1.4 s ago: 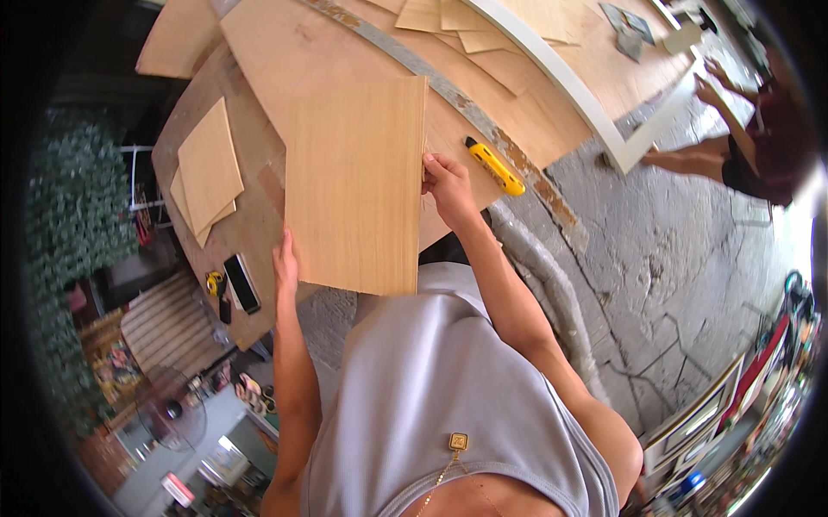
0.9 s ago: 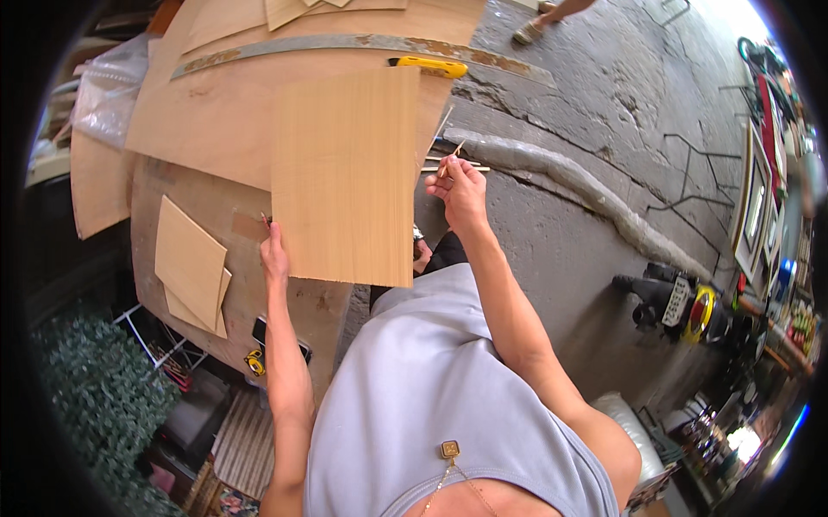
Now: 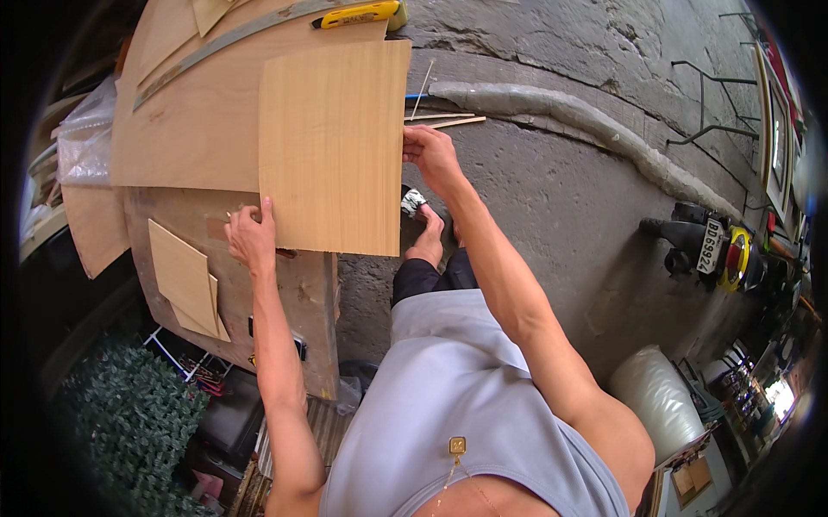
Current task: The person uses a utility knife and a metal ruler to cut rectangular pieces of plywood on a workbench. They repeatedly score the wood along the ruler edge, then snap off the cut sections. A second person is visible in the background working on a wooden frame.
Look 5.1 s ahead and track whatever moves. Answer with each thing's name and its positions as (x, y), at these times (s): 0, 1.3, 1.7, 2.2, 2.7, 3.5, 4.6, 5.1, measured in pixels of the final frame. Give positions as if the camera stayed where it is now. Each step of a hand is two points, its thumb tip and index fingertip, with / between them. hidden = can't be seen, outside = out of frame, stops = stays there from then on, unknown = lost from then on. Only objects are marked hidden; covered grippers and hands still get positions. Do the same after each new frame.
yellow utility knife: (357, 16) (357, 16) (357, 16) (357, 16) (343, 22) (423, 151) (395, 150) (398, 151)
left hand: (268, 199)/(254, 206) (322, 113)/(296, 100) (325, 112)/(297, 100) (327, 113)/(299, 100) (326, 114)/(299, 101) (320, 115)/(293, 101) (333, 118)/(287, 99) (337, 119)/(289, 97)
right hand: (406, 128)/(396, 131) (412, 133)/(404, 141) (425, 64)/(411, 69) (427, 66)/(416, 66) (374, 7)/outside (434, 137)/(415, 143) (399, 132)/(375, 159) (402, 132)/(380, 159)

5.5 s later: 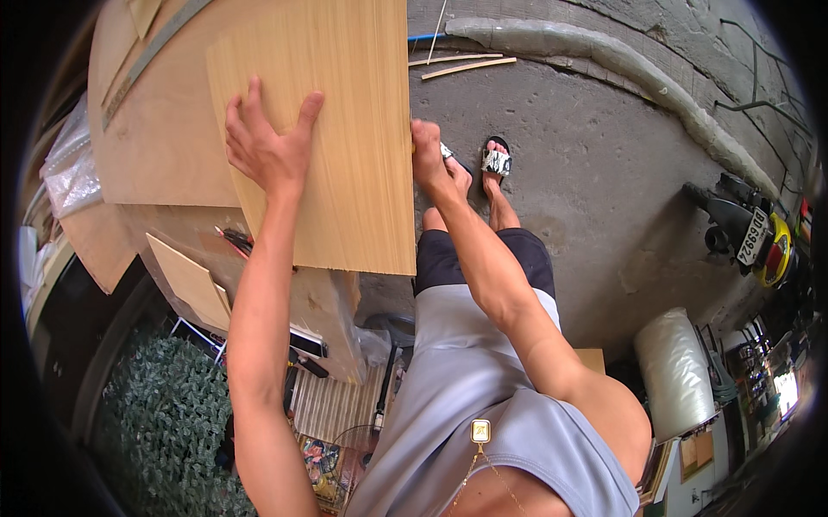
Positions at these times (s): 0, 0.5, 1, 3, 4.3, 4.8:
rectangular plywood panel: (323, 137) (325, 141) (327, 145) (333, 167) (326, 149) (328, 134)
yellow utility knife: (414, 137) (413, 144) (416, 134) (413, 221) (489, 217) outside
right hand: (415, 120)/(393, 145) (415, 128)/(393, 150) (415, 134)/(395, 157) (416, 230)/(399, 234) (471, 221)/(488, 219) (454, 2)/(486, 7)

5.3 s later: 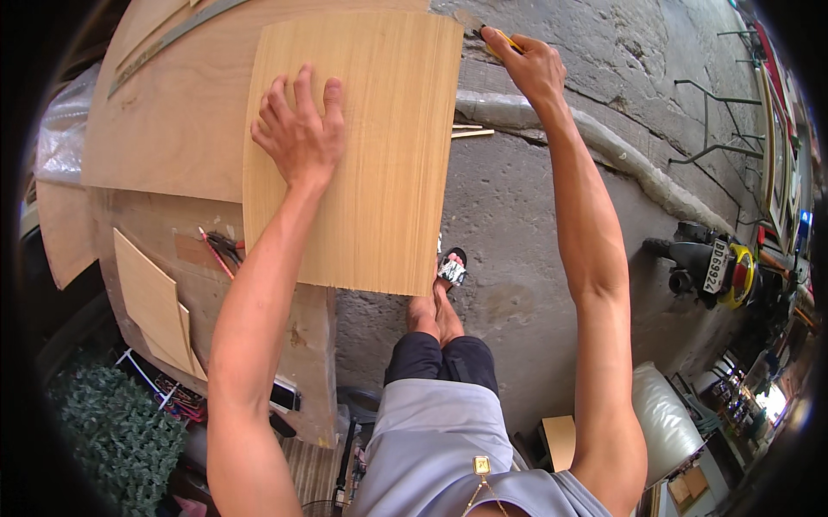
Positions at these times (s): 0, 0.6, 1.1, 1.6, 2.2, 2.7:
yellow utility knife: (503, 43) (499, 50) (499, 60) (499, 70) (497, 95) (493, 122)
right hand: (479, 37)/(501, 48) (481, 41)/(496, 52) (479, 56)/(495, 67) (480, 68)/(494, 76) (474, 94)/(496, 105) (470, 127)/(495, 132)

